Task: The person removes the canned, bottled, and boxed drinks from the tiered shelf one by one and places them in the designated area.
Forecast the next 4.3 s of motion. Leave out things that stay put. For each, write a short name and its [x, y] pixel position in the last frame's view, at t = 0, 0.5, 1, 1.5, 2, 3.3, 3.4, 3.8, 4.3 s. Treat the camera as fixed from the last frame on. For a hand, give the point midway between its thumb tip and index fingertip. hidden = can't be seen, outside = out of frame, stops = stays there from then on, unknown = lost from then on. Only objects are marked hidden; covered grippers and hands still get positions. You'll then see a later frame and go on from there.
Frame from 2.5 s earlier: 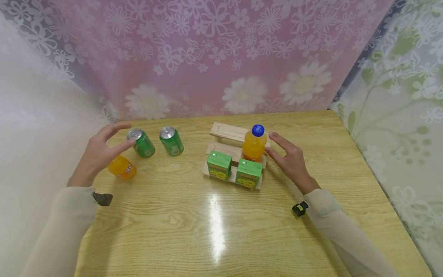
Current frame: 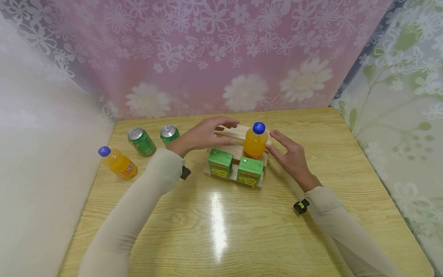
orange soda bottle with blue cap: [255, 142] [255, 142] [255, 142] [254, 140] [255, 138] [225, 126] [220, 126] [198, 123] [181, 128]
left hand: [244, 132] [253, 135] [263, 140] [264, 137] [264, 135] [233, 120] [228, 120] [206, 116] [189, 121]

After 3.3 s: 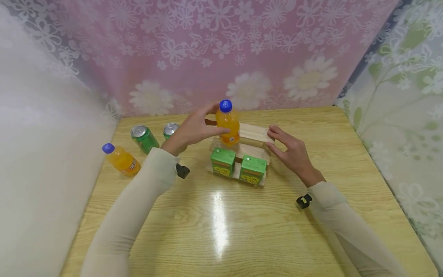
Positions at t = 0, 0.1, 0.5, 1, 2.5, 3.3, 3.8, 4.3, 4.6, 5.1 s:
orange soda bottle with blue cap: [228, 124] [223, 124] [200, 120] [184, 125] [158, 142] [154, 150] stops
left hand: [236, 118] [232, 117] [209, 114] [192, 118] [165, 137] [160, 144] [158, 144] [159, 143] [157, 140] [156, 134]

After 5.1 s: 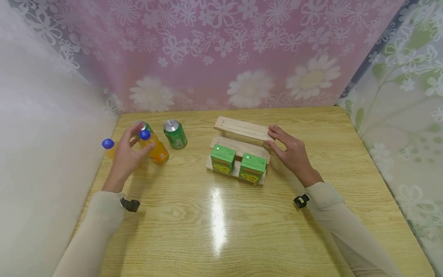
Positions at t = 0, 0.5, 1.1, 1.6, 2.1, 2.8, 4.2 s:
left hand: [156, 132] [159, 127] [167, 123] [183, 123] [198, 129] [216, 138] [233, 155]

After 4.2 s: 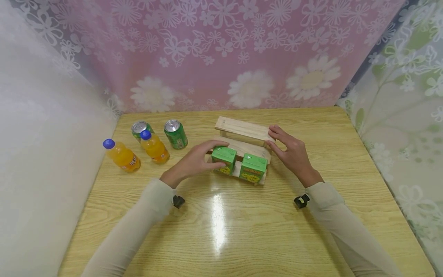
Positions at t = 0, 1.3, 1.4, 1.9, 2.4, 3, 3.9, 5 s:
green drink carton: [224, 160] [223, 159] [222, 158] [216, 157] [208, 155] [196, 155] [179, 158] [159, 163]
left hand: [234, 155] [233, 154] [233, 154] [227, 152] [218, 149] [207, 149] [188, 152] [168, 158]

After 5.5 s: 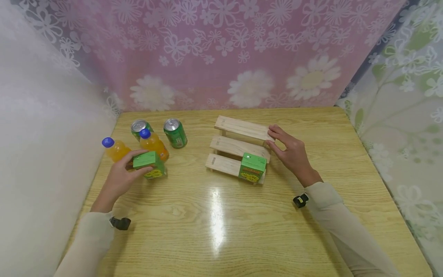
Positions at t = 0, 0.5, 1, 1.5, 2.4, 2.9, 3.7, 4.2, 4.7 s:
green drink carton: [150, 165] [142, 167] [139, 169] stops
left hand: [158, 159] [150, 161] [145, 163] [144, 163] [145, 162] [145, 162] [140, 162] [134, 160] [136, 157]

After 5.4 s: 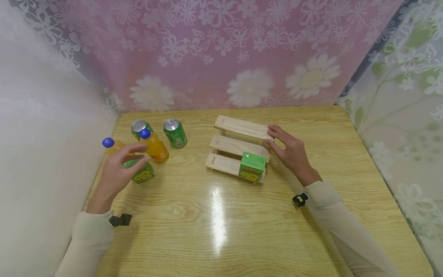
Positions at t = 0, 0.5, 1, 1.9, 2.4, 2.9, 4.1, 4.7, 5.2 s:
green drink carton: [252, 167] [252, 167] [252, 167] [252, 167] [252, 167] [252, 167] [253, 168] [243, 162] [227, 155]
left hand: [156, 153] [175, 152] [197, 153] [227, 158] [242, 163] [251, 165] [260, 164] [250, 160] [234, 152]

